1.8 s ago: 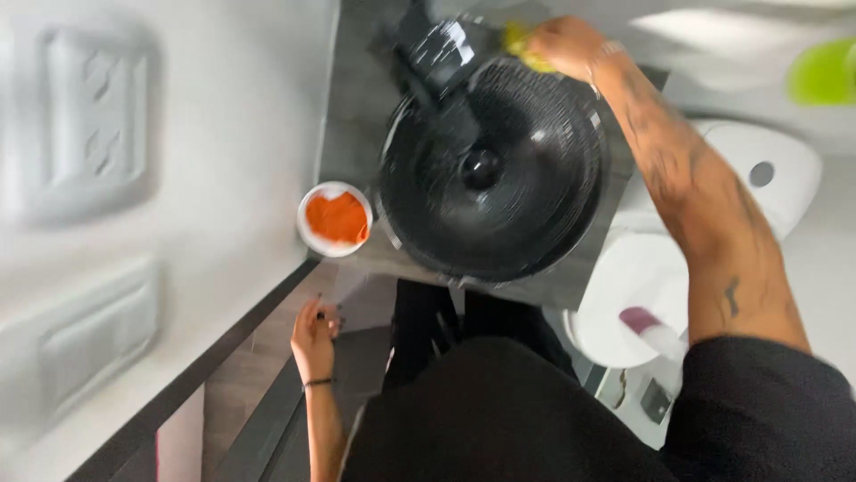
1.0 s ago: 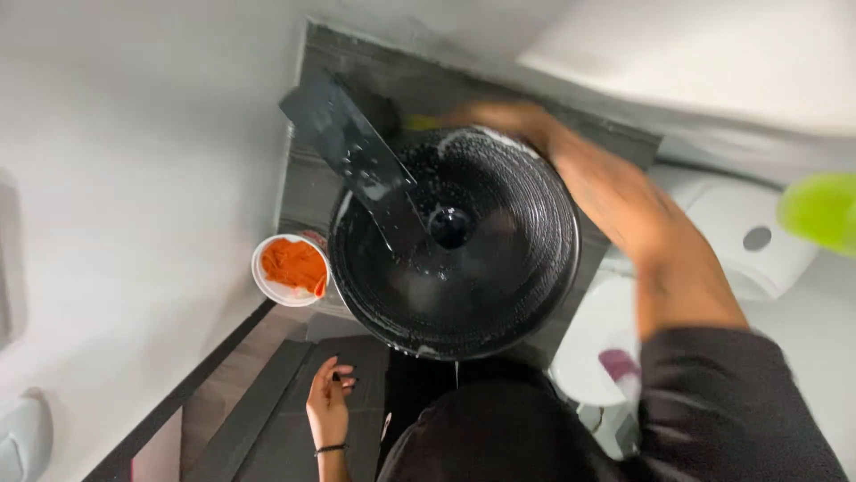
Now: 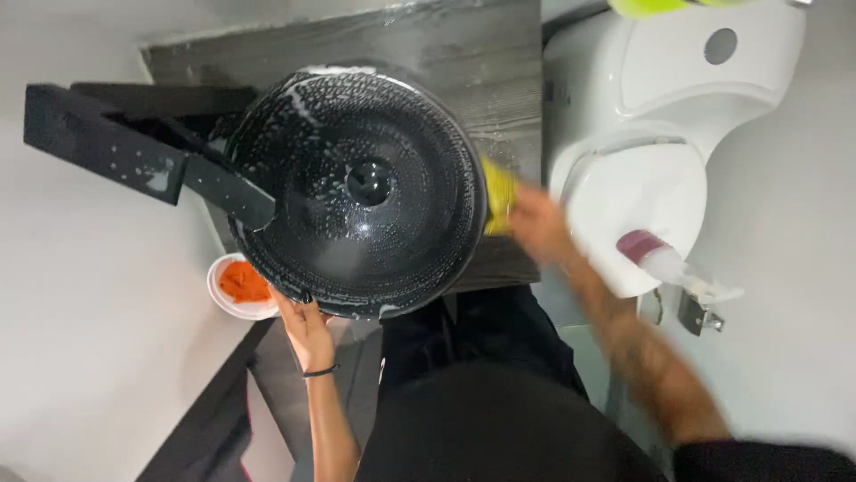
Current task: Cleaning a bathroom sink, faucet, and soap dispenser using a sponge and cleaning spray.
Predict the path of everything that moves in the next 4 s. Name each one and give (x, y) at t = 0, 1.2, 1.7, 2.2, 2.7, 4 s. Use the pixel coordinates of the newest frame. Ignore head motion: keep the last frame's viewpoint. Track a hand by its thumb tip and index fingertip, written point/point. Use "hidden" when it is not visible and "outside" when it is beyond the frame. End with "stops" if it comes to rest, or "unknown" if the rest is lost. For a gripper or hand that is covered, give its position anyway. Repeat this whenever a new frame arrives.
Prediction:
yellow sponge: (498, 195) (476, 264) (503, 233) (468, 144) (472, 297) (421, 417)
left hand: (313, 296)/(271, 282) (317, 282)/(264, 248) (320, 288)/(278, 249) (299, 287)/(250, 250) (348, 283)/(305, 250) outside
right hand: (499, 197)/(490, 169) (466, 285)/(485, 265) (492, 260)/(508, 246) (465, 160)/(462, 137) (464, 304)/(489, 278) (430, 417)/(422, 424)

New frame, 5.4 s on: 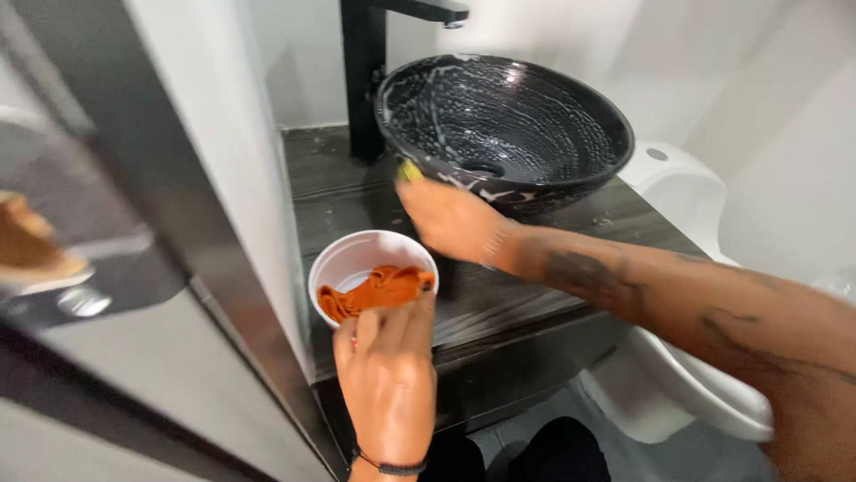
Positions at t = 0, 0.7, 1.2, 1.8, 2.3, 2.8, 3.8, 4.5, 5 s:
yellow sponge: (409, 173) (422, 194) (430, 207) (441, 186) (381, 156) (587, 162) (472, 228) (418, 212) (417, 214)
left hand: (419, 329)/(419, 290) (414, 332)/(412, 299) (408, 357)/(406, 313) (396, 354)/(398, 307) (398, 359)/(406, 311) (400, 365)/(412, 323) (406, 355)/(416, 313) (408, 362)/(411, 322) (374, 367)/(374, 325)
right hand: (440, 229)/(422, 198) (385, 168)/(380, 135) (453, 245)/(431, 216) (457, 191)/(448, 170) (395, 208)/(384, 180) (593, 160)/(592, 164) (506, 238)/(487, 228) (464, 245)/(455, 234) (389, 154)/(379, 131)

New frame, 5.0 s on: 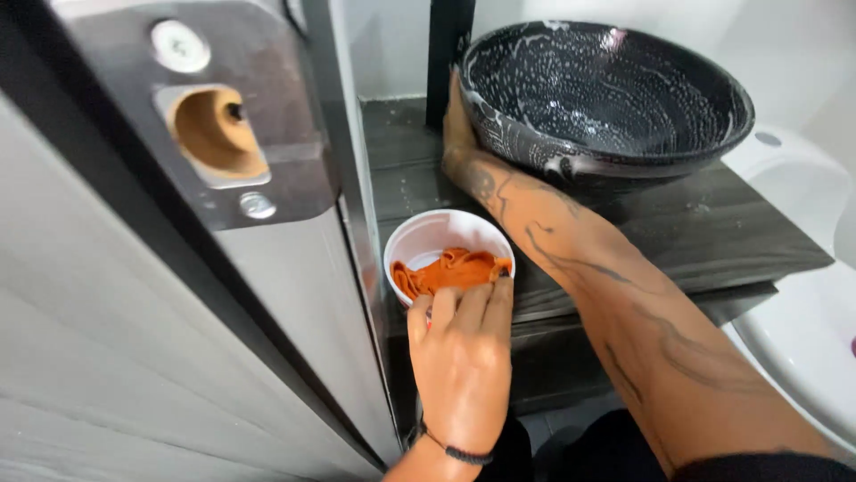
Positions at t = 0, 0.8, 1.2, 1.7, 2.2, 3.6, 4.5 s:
yellow sponge: (520, 174) (529, 175) (566, 172) (456, 134) (443, 154) (467, 210) (538, 68)
left hand: (503, 317)/(503, 275) (462, 255)/(464, 212) (484, 294)/(454, 261) (512, 229)/(460, 181) (454, 168)/(441, 171) (480, 214)/(484, 228) (516, 173)/(474, 152)
right hand: (481, 116)/(471, 92) (569, 225)/(543, 202) (608, 192)/(575, 167) (471, 139)/(456, 134) (561, 107)/(543, 85) (602, 76)/(579, 85) (569, 68)/(542, 54)

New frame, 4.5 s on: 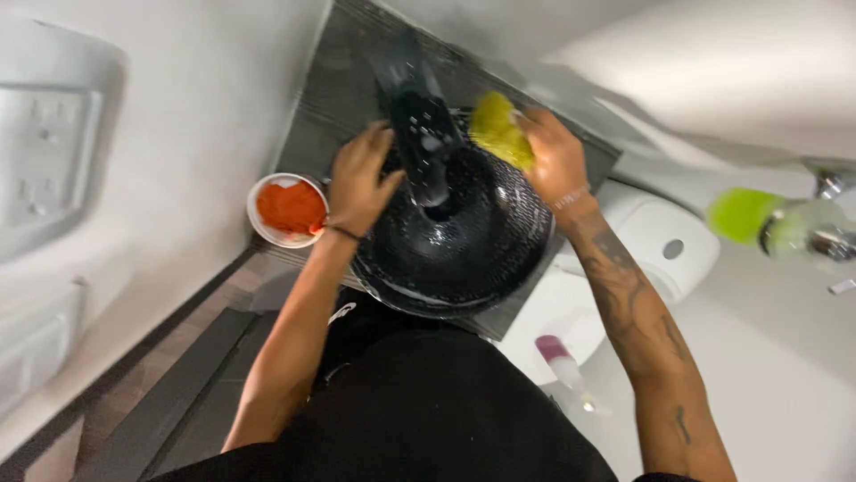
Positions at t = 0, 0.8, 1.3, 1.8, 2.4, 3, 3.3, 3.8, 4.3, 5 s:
yellow sponge: (499, 130) (371, 150) (471, 161) (381, 143) (391, 124) (379, 125) (383, 119) (387, 161) (353, 152) (373, 112)
left hand: (395, 176)/(386, 133) (333, 263)/(331, 231) (308, 252)/(315, 226) (366, 134)/(373, 129) (370, 112)/(375, 117) (362, 125)/(348, 98) (363, 126)/(358, 104) (371, 152)/(362, 137) (344, 161)/(323, 134) (356, 104)/(367, 92)
right hand: (513, 157)/(512, 127) (409, 192)/(381, 153) (442, 164)/(444, 135) (431, 149)/(405, 140) (436, 105)/(428, 116) (438, 115)/(440, 128) (484, 147)/(486, 156) (409, 111)/(420, 115) (442, 118)/(433, 112) (450, 110)/(435, 103)

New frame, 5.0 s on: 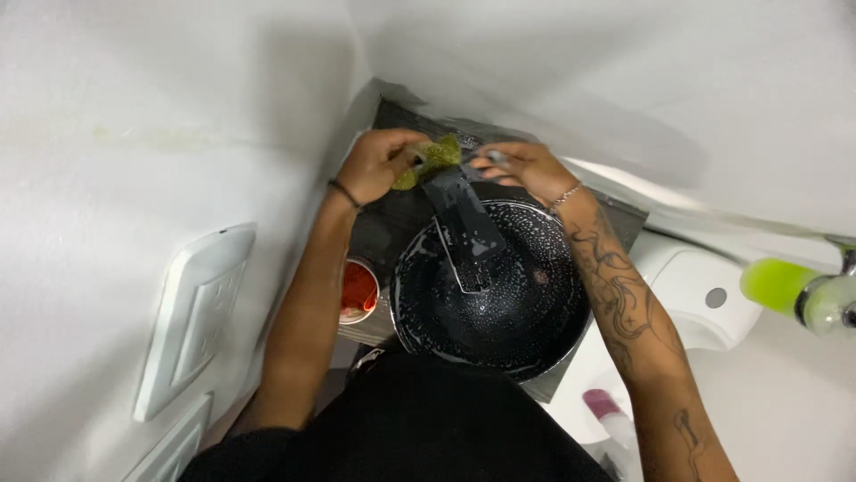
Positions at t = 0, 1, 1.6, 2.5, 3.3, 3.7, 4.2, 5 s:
yellow sponge: (431, 158) (453, 163) (451, 175) (419, 163) (497, 162) (461, 172) (520, 198) (466, 231)
left hand: (417, 151)/(426, 142) (421, 164)/(437, 152) (405, 180)/(412, 145) (404, 206)/(396, 164) (412, 205)/(413, 151) (407, 187)/(468, 129) (403, 190)/(427, 108) (428, 166)/(431, 107)
right hand: (497, 157)/(482, 153) (467, 192)/(454, 166) (457, 176)/(464, 180) (440, 201)/(417, 175) (510, 174)/(516, 177) (461, 218)/(458, 214) (533, 213)/(531, 196) (475, 263)/(453, 250)

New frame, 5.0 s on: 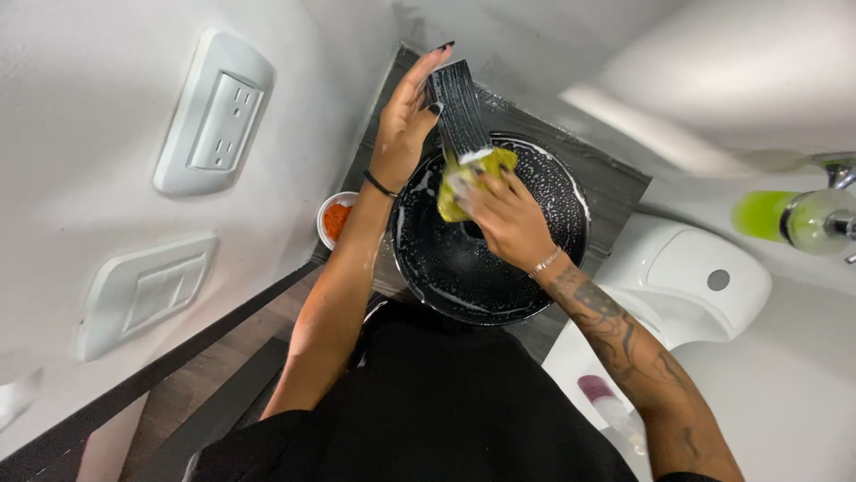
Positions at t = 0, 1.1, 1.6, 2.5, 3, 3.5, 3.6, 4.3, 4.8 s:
yellow sponge: (472, 181) (443, 179) (475, 198) (482, 201) (482, 202) (484, 196) (486, 201) (477, 206) (483, 189)
left hand: (434, 113)/(436, 53) (440, 117)/(440, 60) (444, 123)/(445, 71) (451, 130)/(452, 68) (448, 126)/(439, 67) (431, 137)/(416, 78) (432, 138)/(418, 79) (440, 169)/(443, 135) (449, 165)/(459, 144)
right hand: (481, 213)/(459, 198) (479, 158)/(462, 155) (500, 212)/(490, 188) (489, 205)/(475, 179) (487, 170)/(464, 168) (495, 173)/(476, 165) (493, 164)/(469, 161) (488, 174)/(472, 174) (488, 199)/(475, 182)

